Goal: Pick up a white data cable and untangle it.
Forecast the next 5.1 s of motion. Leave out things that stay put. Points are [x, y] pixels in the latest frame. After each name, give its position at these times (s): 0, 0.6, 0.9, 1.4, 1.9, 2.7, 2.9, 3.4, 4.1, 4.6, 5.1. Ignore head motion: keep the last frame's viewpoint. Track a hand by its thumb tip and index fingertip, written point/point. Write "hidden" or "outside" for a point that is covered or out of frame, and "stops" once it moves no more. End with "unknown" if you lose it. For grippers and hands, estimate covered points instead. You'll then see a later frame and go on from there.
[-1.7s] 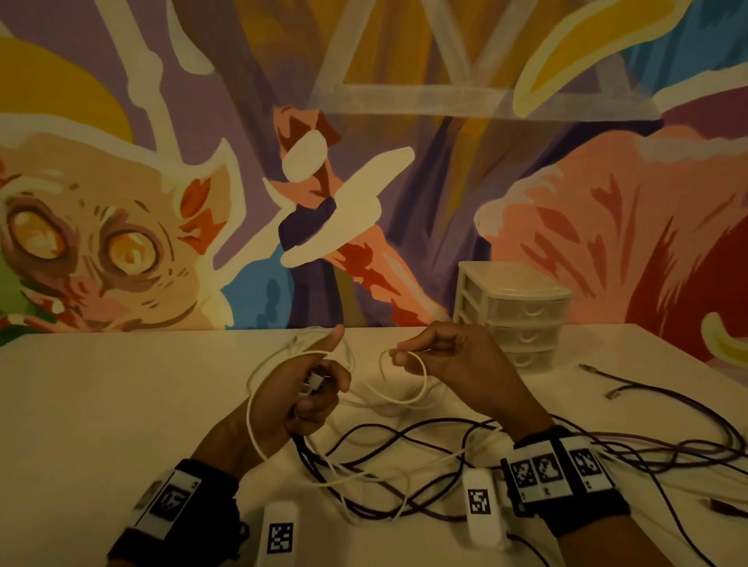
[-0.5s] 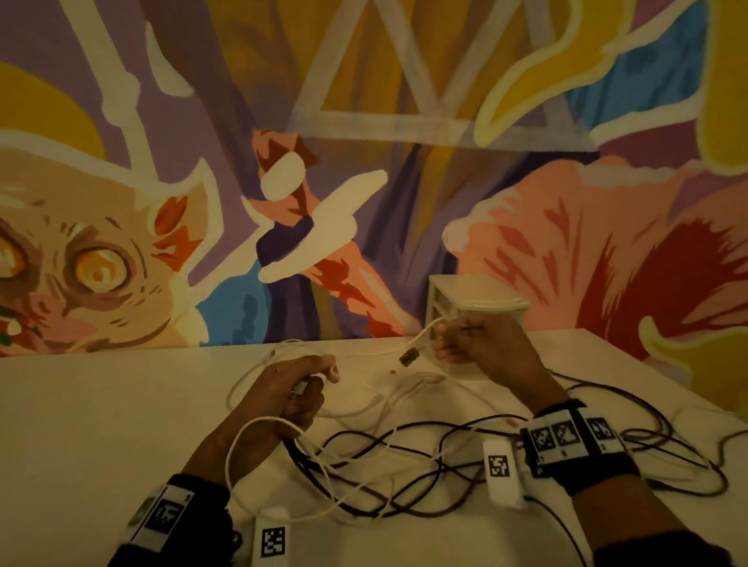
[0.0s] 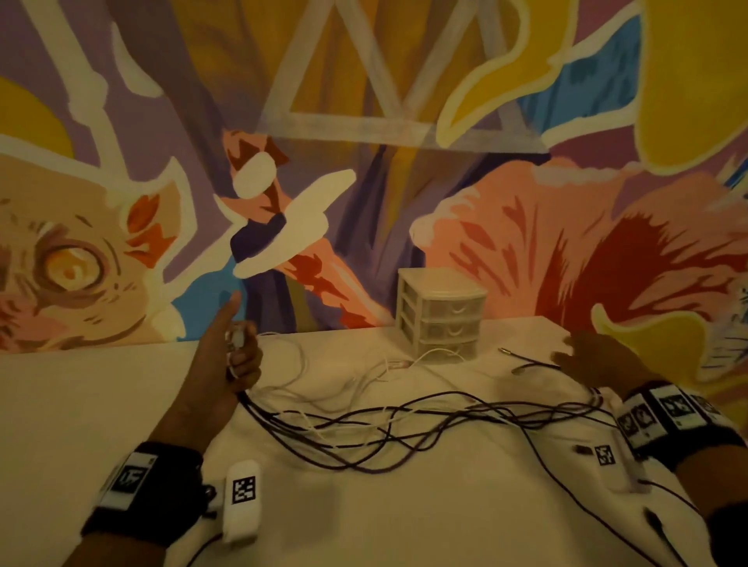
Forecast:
bundle of black and white cables: [432, 423] [357, 369] [399, 324] [444, 279] [443, 439] [432, 396] [439, 399] [449, 395] [459, 391] [462, 391] [460, 384]
left hand: [239, 295]/[252, 336] [219, 190]/[230, 262] [217, 218]/[202, 248] [257, 240]/[234, 277] [324, 317]/[323, 355] [296, 344]/[321, 359] [300, 352]/[328, 364] [301, 353]/[338, 377] [325, 357]/[322, 387] [328, 346]/[335, 383] [296, 337]/[306, 366]
right hand: [547, 358]/[560, 347] [326, 380]/[367, 401] [432, 345]/[463, 352] [581, 265]/[590, 248] [402, 421]/[388, 373] [326, 398]/[322, 421] [328, 390]/[324, 425] [330, 388]/[321, 415] [338, 372]/[331, 411] [336, 373]/[335, 411] [335, 380]/[346, 418]

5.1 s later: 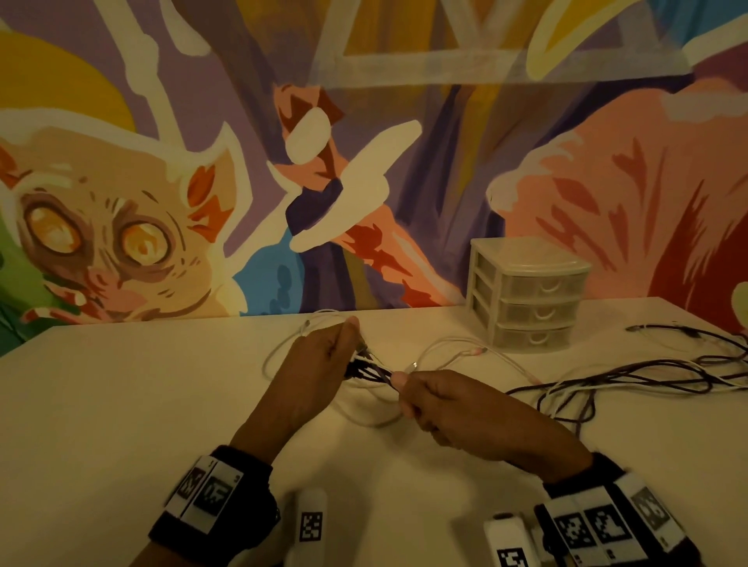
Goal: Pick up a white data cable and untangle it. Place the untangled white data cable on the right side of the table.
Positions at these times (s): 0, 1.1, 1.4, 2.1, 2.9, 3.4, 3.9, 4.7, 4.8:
bundle of black and white cables: [561, 388] [561, 403] [485, 432] [440, 453] [445, 459] [444, 449] [442, 434] [436, 423] [437, 418]
white cable with pink plugs: [438, 347] [438, 347] [438, 347] [404, 364] [397, 358] [413, 413] [363, 425] [360, 439] [372, 424]
left hand: [350, 318]/[362, 351] [326, 306]/[330, 355] [335, 338]/[312, 366] [322, 340]/[305, 367] [322, 338]/[315, 369] [286, 317]/[330, 362] [289, 324]/[309, 352] [272, 300]/[290, 335] [327, 308]/[328, 335]
right hand: [395, 371]/[407, 417] [377, 432]/[391, 477] [473, 345]/[467, 339] [456, 261]/[447, 258] [473, 277]/[462, 266] [367, 342]/[358, 329] [357, 381]/[373, 394] [385, 379]/[388, 378] [386, 337]/[394, 337]

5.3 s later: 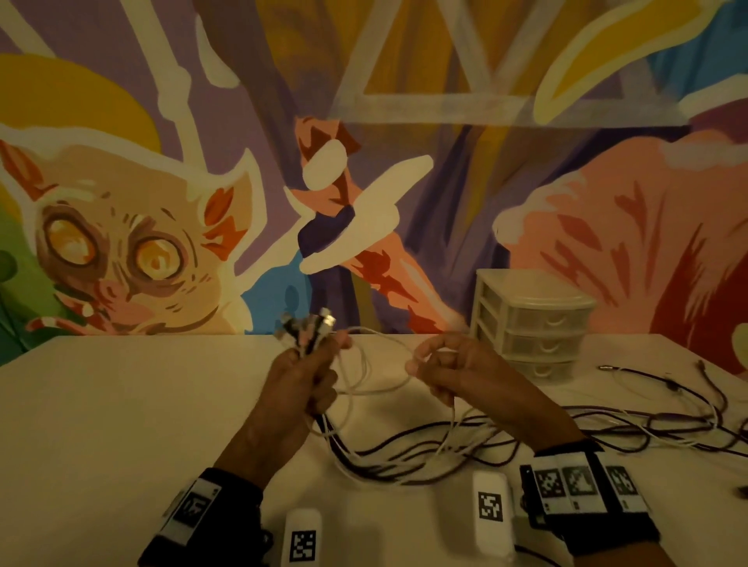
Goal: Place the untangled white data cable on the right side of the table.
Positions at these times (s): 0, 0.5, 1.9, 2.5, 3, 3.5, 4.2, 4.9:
bundle of black and white cables: [456, 438] [473, 429] [485, 437] [418, 466] [403, 423] [372, 450] [393, 469] [364, 466]
white cable with pink plugs: [380, 337] [396, 333] [423, 466] hidden hidden hidden hidden hidden
thin white data cable: [356, 374] [356, 374] [356, 374] [356, 374] [356, 374] [356, 374] [326, 370] [329, 392]
left hand: [341, 342]/[353, 350] [291, 327]/[307, 330] [309, 325]/[300, 358] [297, 327]/[301, 357] [284, 319]/[301, 363] [294, 342]/[310, 377] [242, 357]/[280, 389] [196, 365]/[264, 385]
right hand: [411, 365]/[415, 361] [479, 351]/[474, 350] [601, 313]/[620, 327] [365, 436]/[360, 384] [385, 435]/[398, 454] [370, 445]/[396, 483] [345, 367]/[347, 371] [304, 367]/[303, 368]

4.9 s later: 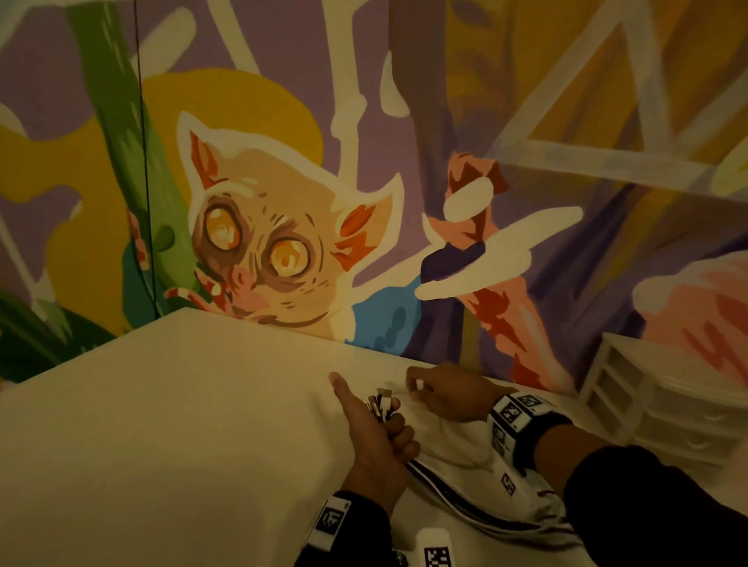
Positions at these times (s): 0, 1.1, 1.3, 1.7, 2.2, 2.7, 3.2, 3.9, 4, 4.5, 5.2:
bundle of black and white cables: [503, 526] [669, 526] [661, 527] [612, 514] [626, 529] [625, 533] [619, 516] [709, 542] [691, 536] [643, 516] [608, 517]
thin white data cable: [438, 427] [558, 441] [563, 445] [576, 405] [549, 495] [542, 490] [570, 401] [650, 522] [633, 518] hidden hidden
left hand: [338, 372]/[396, 407] [459, 379]/[467, 426] [467, 385]/[459, 417] [381, 356]/[397, 392] [502, 399]/[486, 412] [542, 456]/[529, 456] [412, 362]/[418, 382] [500, 410]/[515, 434] [488, 388]/[499, 415] [500, 374]/[480, 407] [454, 360]/[460, 401]
right hand: [416, 394]/[415, 395] [515, 466]/[501, 447] [503, 476]/[495, 471] [634, 413]/[634, 407] [582, 440]/[561, 435] [578, 428]/[569, 424] [658, 421]/[658, 447] outside outside [452, 545]/[461, 495] [606, 533]/[601, 466]

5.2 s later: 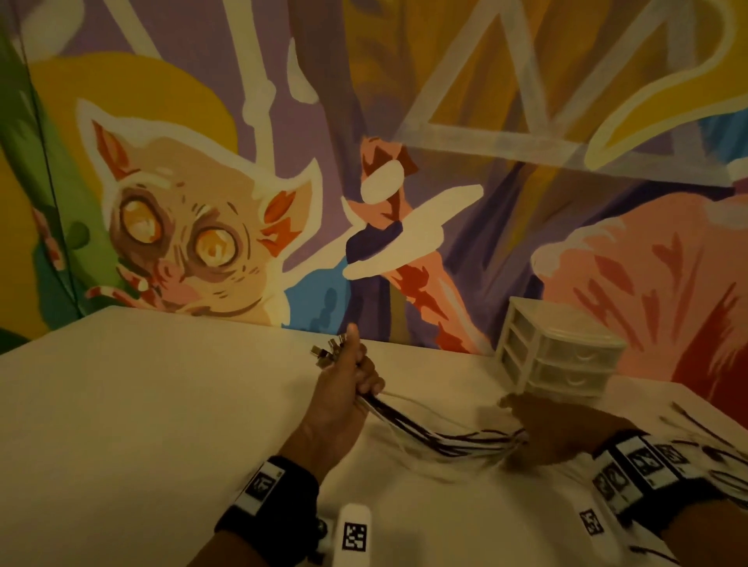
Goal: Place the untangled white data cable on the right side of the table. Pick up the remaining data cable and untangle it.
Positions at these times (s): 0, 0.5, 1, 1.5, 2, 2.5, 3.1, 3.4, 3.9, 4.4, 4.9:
bundle of black and white cables: [485, 444] [459, 467] [519, 443] [528, 425] [553, 433] [553, 438] [562, 437] [561, 434] [572, 438] [590, 453] [583, 456]
left hand: [355, 328]/[360, 362] [377, 324]/[410, 341] [369, 323]/[394, 336] [376, 328]/[408, 353] [347, 318]/[380, 334] [384, 347]/[423, 393] [403, 380]/[404, 409] [370, 366]/[375, 391] [444, 368]/[408, 427] [432, 364]/[423, 411] [421, 388]/[403, 429]
right hand: [488, 458]/[496, 408] [415, 464]/[377, 405] [366, 495]/[388, 405] [367, 453]/[367, 396] [404, 401]/[409, 421] [415, 415]/[401, 440] [406, 418]/[403, 440] [425, 411]/[439, 441] [424, 417]/[430, 444] [449, 399]/[463, 444] [452, 412]/[463, 445]

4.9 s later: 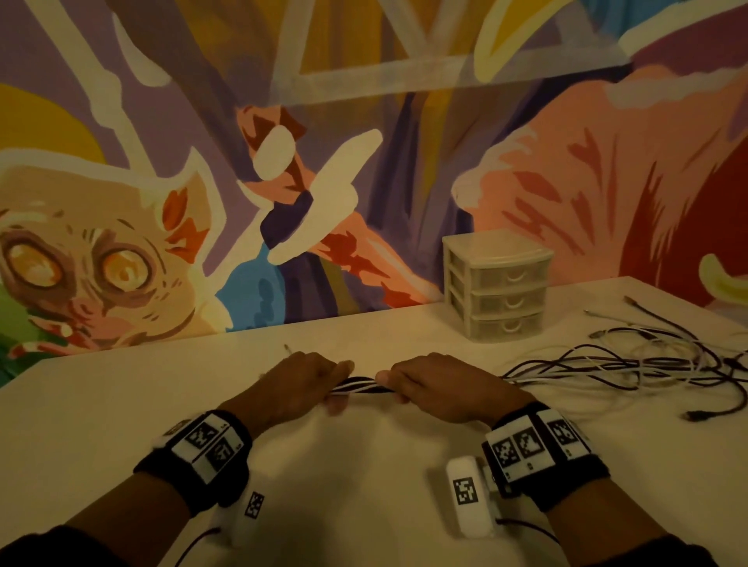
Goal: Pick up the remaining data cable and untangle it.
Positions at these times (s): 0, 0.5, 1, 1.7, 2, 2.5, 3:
bundle of black and white cables: [514, 376] [400, 374] [412, 356] [417, 334] [384, 329] [463, 344] [485, 312]
left hand: [351, 356]/[343, 400] [330, 349]/[319, 364] [329, 347]/[312, 361] [359, 308]/[336, 339] [316, 316]/[303, 338] [440, 337]/[432, 353] [384, 334]/[373, 313]
right hand: [379, 372]/[402, 400] [398, 362]/[419, 393] [432, 334]/[465, 376] [470, 320]/[474, 336] [529, 337]/[525, 319] [474, 327]/[492, 354] [610, 343]/[635, 347]

